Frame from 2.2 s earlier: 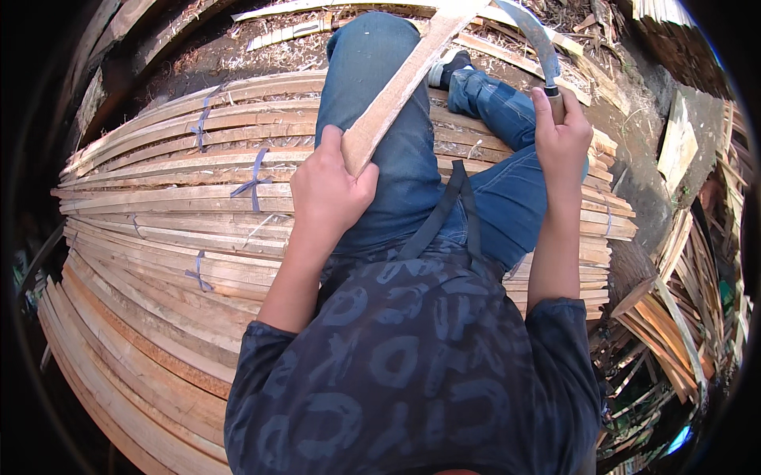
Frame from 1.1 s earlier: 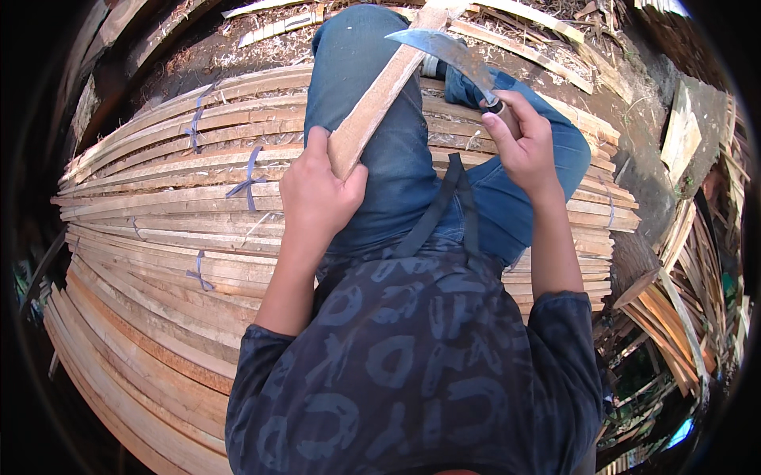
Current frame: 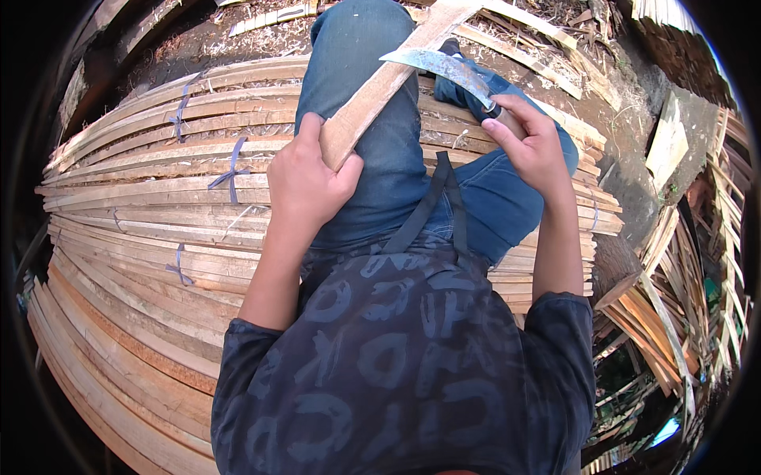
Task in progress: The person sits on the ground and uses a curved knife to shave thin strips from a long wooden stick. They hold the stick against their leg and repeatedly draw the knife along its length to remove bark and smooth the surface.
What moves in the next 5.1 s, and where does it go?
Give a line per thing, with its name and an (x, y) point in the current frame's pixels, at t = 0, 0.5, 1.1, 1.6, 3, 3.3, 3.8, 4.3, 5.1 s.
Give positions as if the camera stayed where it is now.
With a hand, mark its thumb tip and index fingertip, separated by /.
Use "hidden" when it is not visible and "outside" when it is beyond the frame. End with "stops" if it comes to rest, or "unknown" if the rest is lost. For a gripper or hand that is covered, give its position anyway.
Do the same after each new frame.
long flat wooden slat: (392, 76) (385, 84) (383, 91) (387, 87) (391, 77) (391, 77) (390, 79) (387, 81) (385, 83)
curved knife with wooden handle: (466, 78) (444, 76) (461, 71) (525, 40) (506, 35) (455, 59) (502, 44) (537, 36) (523, 44)
left hand: (351, 153)/(322, 137) (357, 148)/(326, 131) (359, 146)/(329, 129) (361, 144)/(330, 126) (362, 138)/(328, 126) stops
right hand: (488, 119)/(492, 98) (481, 104)/(488, 86) (474, 113)/(486, 93) (526, 77)/(529, 71) (505, 70)/(509, 74) (460, 103)/(473, 93) (492, 83)/(503, 76) (522, 67)/(518, 64) (525, 74)/(542, 68)

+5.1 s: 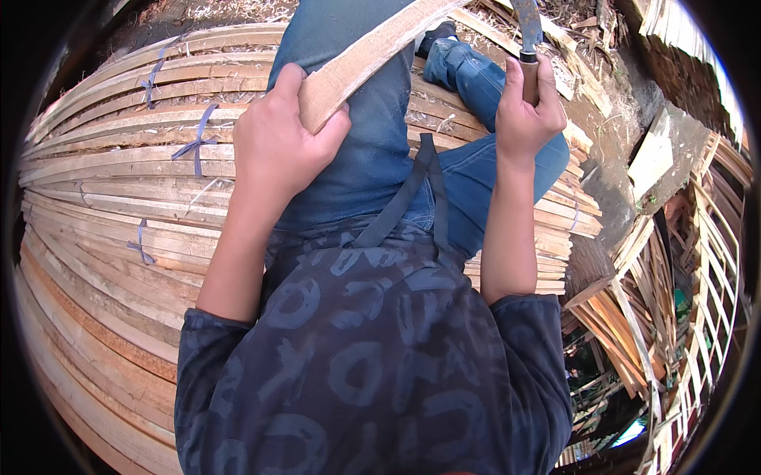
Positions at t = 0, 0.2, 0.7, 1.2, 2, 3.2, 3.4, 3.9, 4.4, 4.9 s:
long flat wooden slat: (373, 51) (371, 50) (371, 49) (367, 53) (362, 54) (359, 58) (359, 57) (364, 52) stops
curved knife with wooden handle: (530, 31) (596, 49) (479, 32) (523, 27) (523, 29) (562, 41) (593, 50) (521, 34) (581, 51) (545, 32)
right hand: (528, 61)/(547, 58) (562, 78)/(569, 72) (501, 67)/(498, 53) (516, 58)/(530, 46) (521, 52)/(510, 55) (543, 56)/(532, 68) (569, 70)/(555, 84) (520, 57)/(505, 73) (566, 82)/(550, 95) (545, 48)/(529, 64)

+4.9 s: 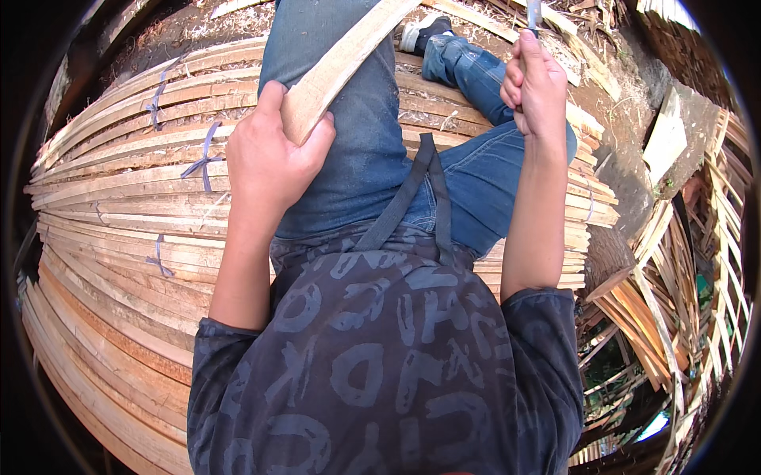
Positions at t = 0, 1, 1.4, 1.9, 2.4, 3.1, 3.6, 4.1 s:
curved knife with wooden handle: (534, 17) (633, 56) (535, 49) (523, 54) (482, 38) (479, 27) (537, 9) (502, 13)
left hand: (326, 116)/(285, 114) (323, 114)/(286, 108) (322, 113)/(286, 110) (332, 116)/(285, 114) (348, 109)/(293, 112) stops
right hand: (536, 34)/(522, 52) (612, 62)/(597, 70) (510, 79)/(514, 86) (493, 93)/(487, 91) (470, 75)/(480, 80) (479, 56)/(509, 75) (536, 31)/(554, 58) (499, 26)/(519, 45)

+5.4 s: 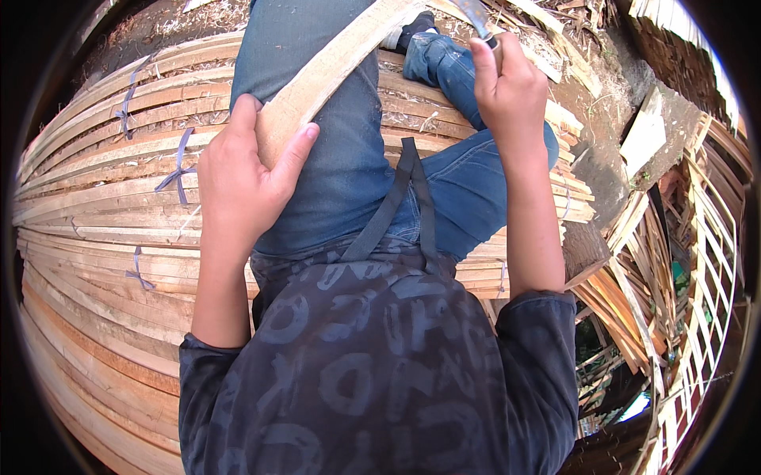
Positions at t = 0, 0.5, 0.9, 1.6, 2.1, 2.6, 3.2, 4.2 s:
long flat wooden slat: (331, 65) (329, 69) (331, 69) (346, 62) (343, 67) (341, 67) (348, 69) (333, 72)
curved knife with wooden handle: (478, 19) (564, 13) (532, 36) (487, 23) (463, 36) (590, 71) (494, 30) (508, 41)
left hand: (319, 127)/(264, 135) (317, 125)/(262, 131) (317, 125)/(263, 131) (333, 116)/(272, 122) (333, 112)/(272, 118) (327, 115)/(270, 120) (338, 115)/(276, 120) (323, 115)/(263, 126)
right hand: (483, 37)/(504, 58) (554, 39)/(556, 56) (526, 68)/(523, 91) (487, 53)/(512, 69) (461, 74)/(485, 88) (583, 83)/(570, 104) (486, 57)/(507, 77) (508, 57)/(494, 91)

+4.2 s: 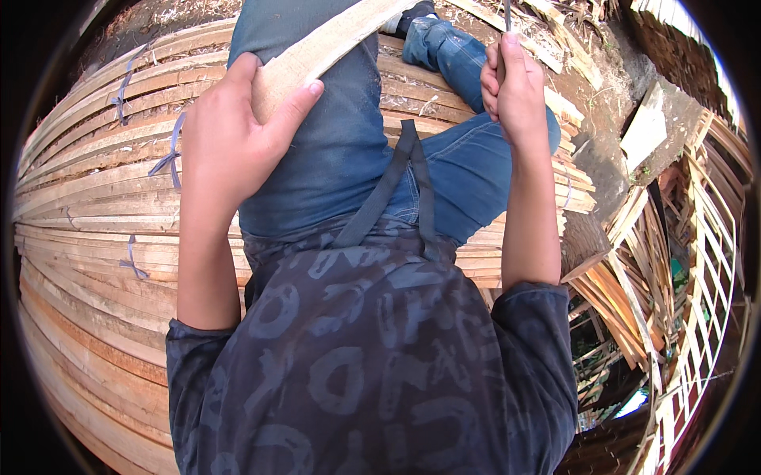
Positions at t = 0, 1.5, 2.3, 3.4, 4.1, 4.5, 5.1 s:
long flat wooden slat: (328, 44) (306, 75) (308, 70) (314, 56) (318, 45) (318, 52) (300, 45)
curved knife with wooden handle: (508, 18) (390, 53) (451, 22) (450, 10) (435, 21) (587, 30) (504, 37)
left hand: (318, 86)/(256, 100) (311, 114)/(261, 104) (317, 109)/(266, 105) (317, 101)/(265, 94) (308, 97)/(263, 94) (306, 101)/(260, 97) (283, 111)/(251, 107)
right hand: (508, 33)/(494, 67) (396, 92)/(439, 105) (452, 50)/(490, 67) (456, 33)/(487, 48) (433, 53)/(461, 72) (580, 49)/(574, 68) (480, 61)/(487, 65)

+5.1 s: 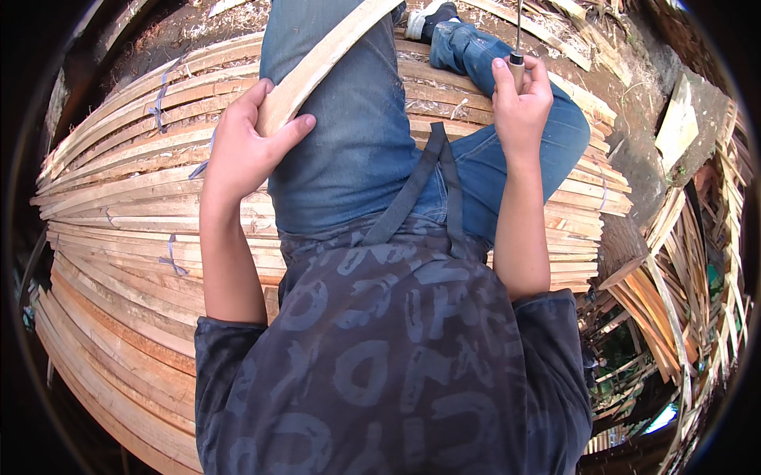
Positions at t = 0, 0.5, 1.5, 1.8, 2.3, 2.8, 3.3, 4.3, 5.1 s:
long flat wooden slat: (323, 56) (293, 49) (282, 89) (298, 104) (312, 106) (318, 99) (309, 89) (310, 88) (292, 102)
curved knife with wooden handle: (518, 33) (525, 49) (388, 78) (347, 102) (356, 83) (457, 9) (588, 73) (526, 14) (360, 56)
left hand: (313, 117)/(283, 114) (252, 110)/(245, 107) (284, 174)/(272, 194) (298, 176)/(299, 195) (310, 167)/(315, 183) (316, 155)/(317, 177) (310, 153)/(311, 175) (319, 135)/(315, 158) (299, 152)/(298, 163)
right hand: (498, 59)/(507, 63) (498, 87)/(505, 89) (406, 139)/(416, 124) (375, 151)/(403, 132) (384, 117)/(425, 107) (462, 36)/(494, 40) (570, 94)/(575, 101) (518, 31)/(530, 24) (388, 82)/(415, 64)

